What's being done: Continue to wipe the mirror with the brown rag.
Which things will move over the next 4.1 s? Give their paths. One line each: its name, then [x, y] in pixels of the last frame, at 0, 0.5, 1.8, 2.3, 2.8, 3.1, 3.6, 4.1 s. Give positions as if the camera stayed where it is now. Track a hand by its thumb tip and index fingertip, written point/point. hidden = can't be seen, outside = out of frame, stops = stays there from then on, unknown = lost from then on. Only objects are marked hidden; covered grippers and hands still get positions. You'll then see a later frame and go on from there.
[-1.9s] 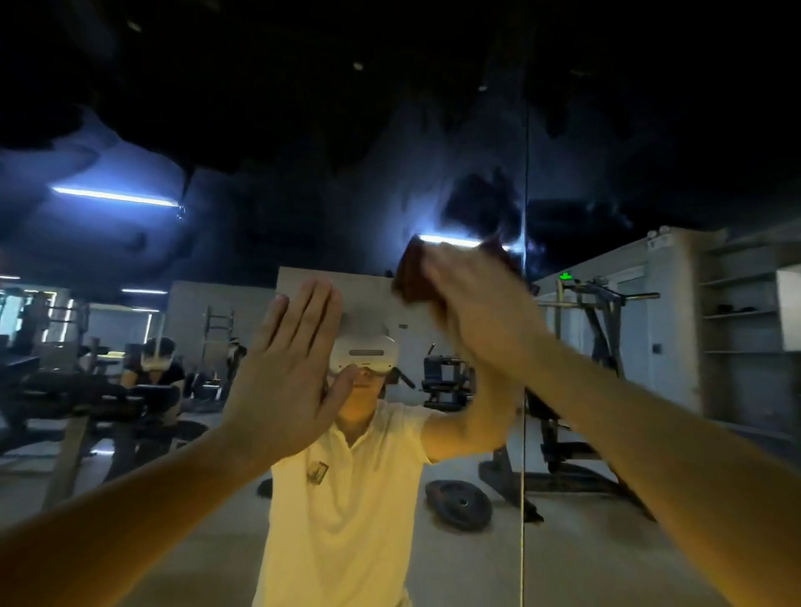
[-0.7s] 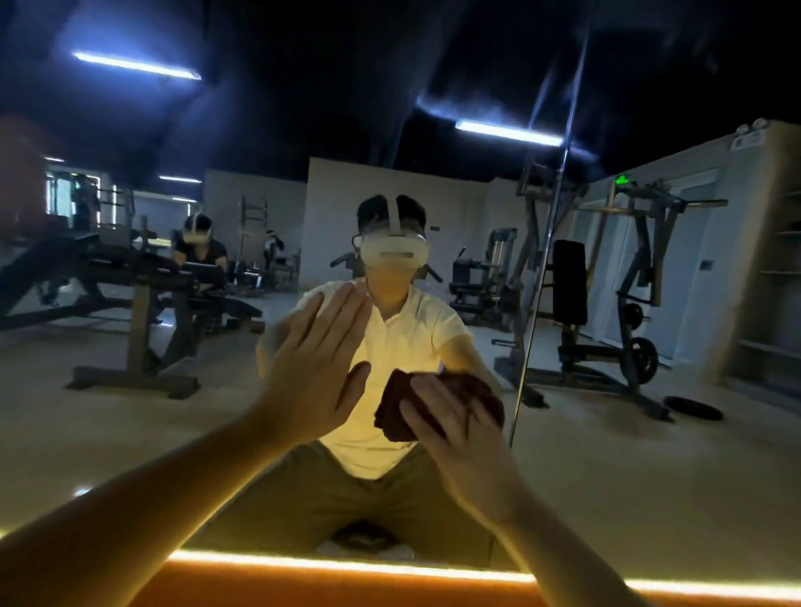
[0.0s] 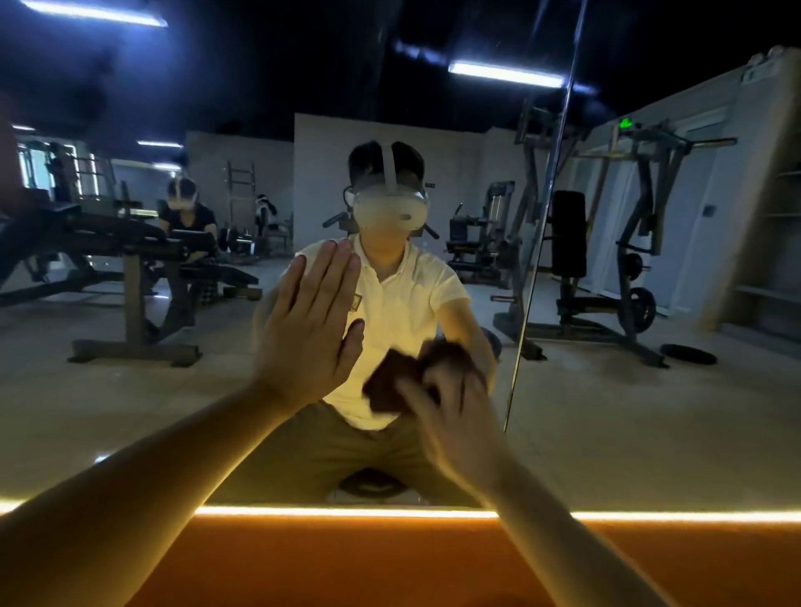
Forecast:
brown rag: [400, 379] [387, 415] [283, 243] [271, 95] outside outside outside [207, 44]
left hand: [359, 316]/[347, 253] [359, 317]/[346, 256] [238, 221]/[232, 151] [210, 0]/outside [261, 34]/outside [267, 48]/outside [269, 51]/outside [130, 19]/outside
right hand: [417, 401]/[407, 371] [391, 452]/[387, 419] [297, 269]/[288, 250] [290, 155]/[267, 82] [227, 5]/outside outside outside [229, 114]/[198, 29]

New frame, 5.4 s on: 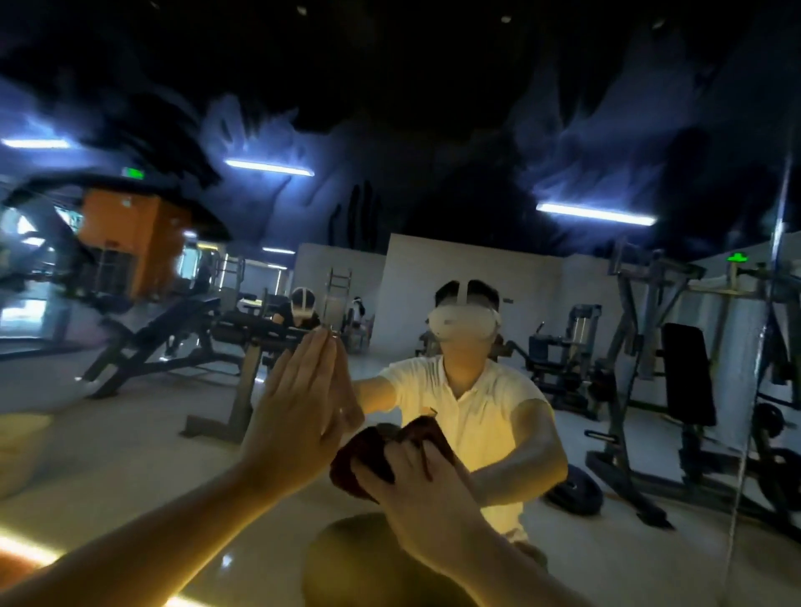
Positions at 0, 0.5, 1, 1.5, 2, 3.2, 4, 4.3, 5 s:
brown rag: [382, 453] [410, 387] [512, 406] [427, 468] [421, 450] [348, 395] [252, 341] [428, 274] [534, 189]
left hand: [352, 398]/[329, 342] [353, 429]/[327, 361] [355, 437]/[326, 370] [367, 441]/[328, 377] [323, 484]/[314, 411] [256, 407]/[241, 353] [228, 380]/[237, 349] [277, 271]/[265, 219] [286, 268]/[269, 210]
right hand: [387, 510]/[361, 467] [404, 429]/[413, 376] [514, 429]/[527, 390] [428, 503]/[433, 457] [415, 480]/[431, 441] [332, 412]/[369, 388] [248, 371]/[261, 331] [433, 298]/[451, 263] [532, 204]/[561, 179]

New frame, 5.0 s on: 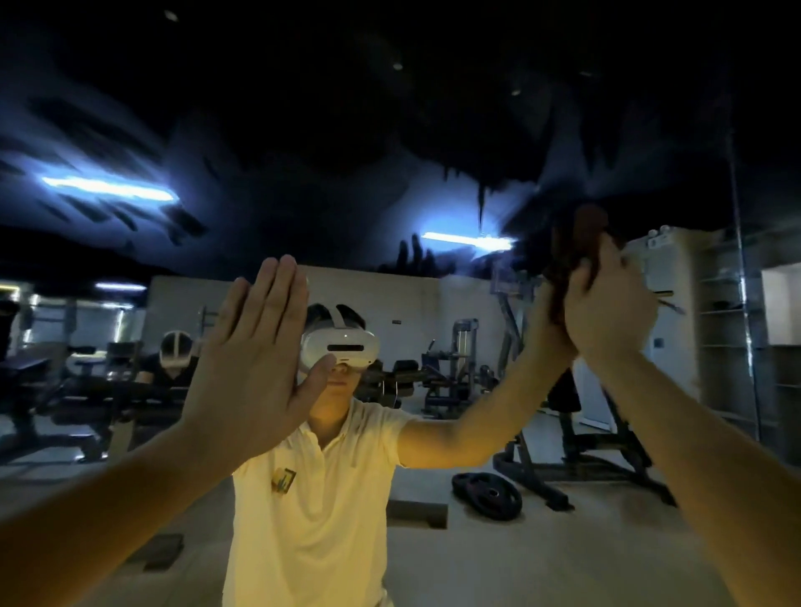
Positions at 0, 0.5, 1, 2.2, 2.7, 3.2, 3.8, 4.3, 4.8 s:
brown rag: [583, 244] [442, 223] [356, 241] [455, 232] [341, 346] [266, 309] [209, 312] [260, 177] [419, 219]
left hand: [330, 348]/[295, 272] [329, 232]/[296, 171] [341, 241]/[302, 173] [339, 247]/[301, 178] [304, 276]/[294, 202] [175, 291]/[151, 209] [146, 298]/[132, 210] [144, 297]/[132, 206] [210, 354]/[152, 258]
right hand: [589, 260]/[605, 235] [449, 253]/[452, 224] [359, 271]/[366, 240] [459, 240]/[464, 215] [361, 392]/[345, 354] [233, 358]/[237, 310] [177, 356]/[175, 310] [263, 202]/[265, 160] [425, 256]/[431, 211]

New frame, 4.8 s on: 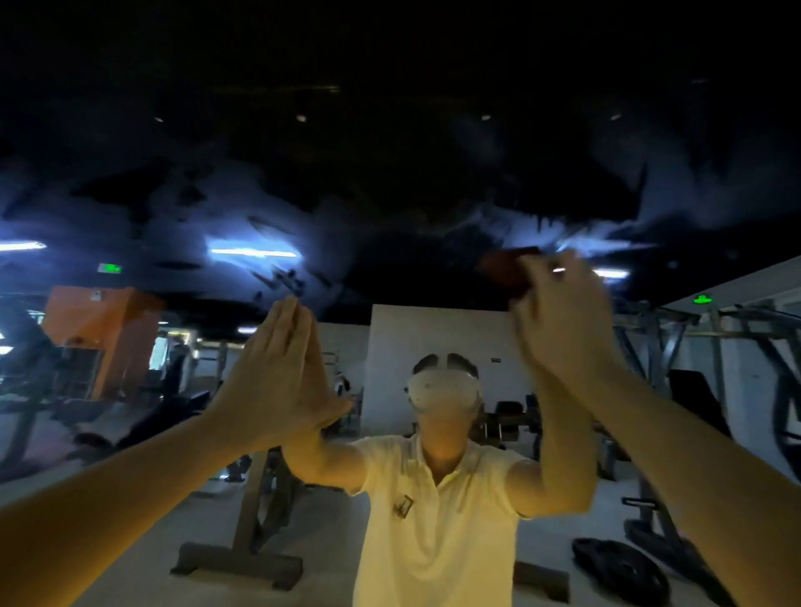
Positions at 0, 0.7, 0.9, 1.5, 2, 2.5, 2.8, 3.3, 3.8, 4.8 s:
brown rag: [516, 269] [328, 503] [434, 318] [252, 581] [235, 489] [383, 460] [197, 443] [352, 471] [324, 494] [378, 318]
left hand: [347, 390]/[305, 315] [280, 445]/[242, 368] [284, 460]/[243, 364] [179, 551]/[147, 460] [115, 547]/[110, 476] [133, 521]/[106, 465] [134, 526]/[110, 469] [138, 538]/[109, 472] [133, 552]/[104, 471] [129, 376]/[114, 324]
right hand: [523, 302]/[527, 262] [350, 543]/[333, 508] [439, 344]/[443, 309] outside/[258, 602] [227, 533]/[247, 480] [379, 481]/[409, 445] [168, 482]/[208, 433] [345, 512]/[376, 469] [308, 536]/[348, 491] [375, 342]/[400, 308]

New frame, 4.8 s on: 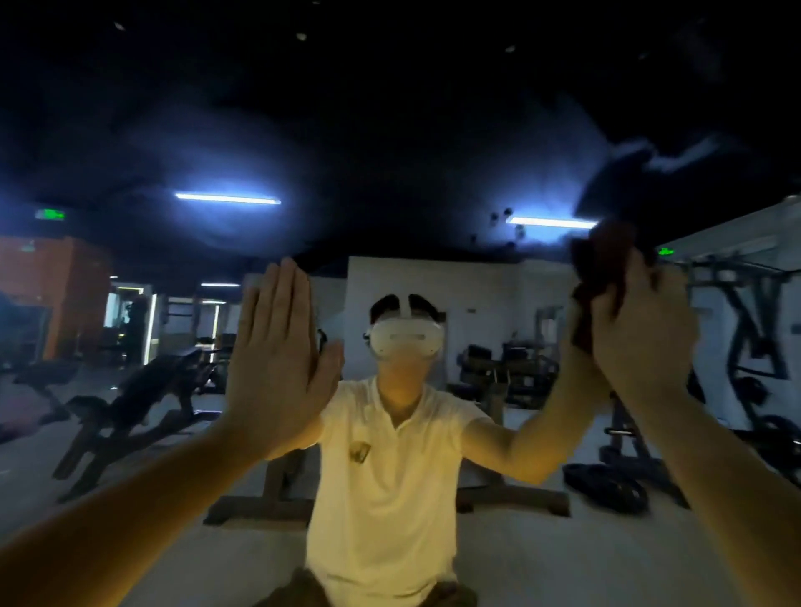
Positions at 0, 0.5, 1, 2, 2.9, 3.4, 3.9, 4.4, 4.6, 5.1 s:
brown rag: [607, 263] [284, 267] [577, 181] [341, 168] [372, 133] [380, 126] [361, 112] [222, 424] [303, 235] [222, 517]
left hand: [332, 332]/[296, 271] [261, 283]/[246, 238] [353, 264]/[314, 199] [327, 214]/[312, 178] [353, 214]/[304, 153] [272, 232]/[248, 175] [209, 258]/[165, 190] [160, 276]/[133, 226] [198, 318]/[153, 260] [180, 360]/[153, 301]
right hand: [609, 289]/[637, 251] [285, 310]/[290, 259] [551, 219]/[588, 191] [338, 197]/[353, 162] [392, 165]/[391, 123] [387, 170]/[400, 110] [374, 133]/[376, 95] [255, 440]/[210, 413] [315, 256]/[312, 246] [249, 553]/[213, 515]

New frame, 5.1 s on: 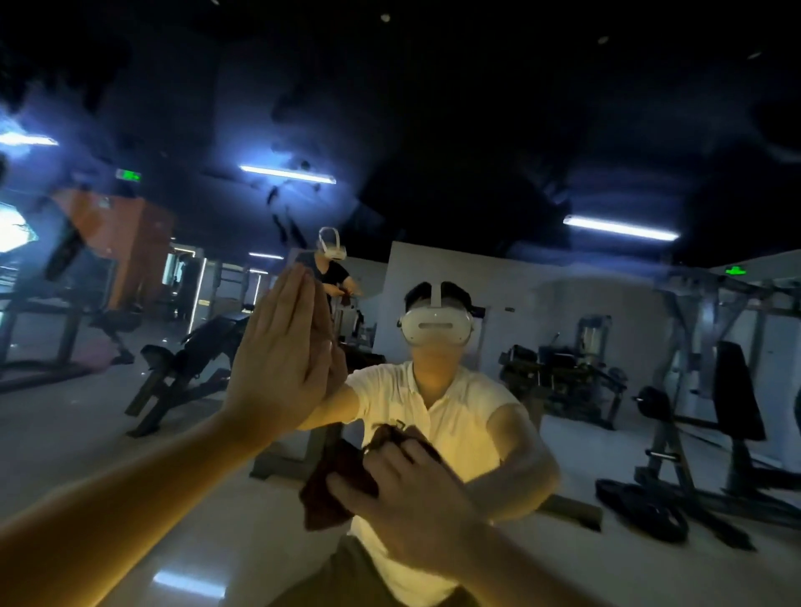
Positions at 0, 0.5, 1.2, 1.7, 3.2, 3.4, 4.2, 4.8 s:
brown rag: [344, 479] [366, 364] [371, 388] [428, 406] [354, 199] [358, 155] [203, 183] [345, 71]
left hand: [324, 334]/[303, 276] [302, 405]/[267, 347] [274, 441]/[243, 378] [277, 451]/[246, 379] [214, 248]/[200, 190] [213, 248]/[201, 191] [161, 189]/[174, 149] [237, 146]/[227, 93]
right hand: [368, 516]/[338, 477] [377, 405]/[376, 348] [371, 435]/[385, 375] [441, 456]/[448, 397] [345, 217]/[357, 196] [348, 197]/[371, 149] [215, 226]/[222, 173] [333, 107]/[359, 77]

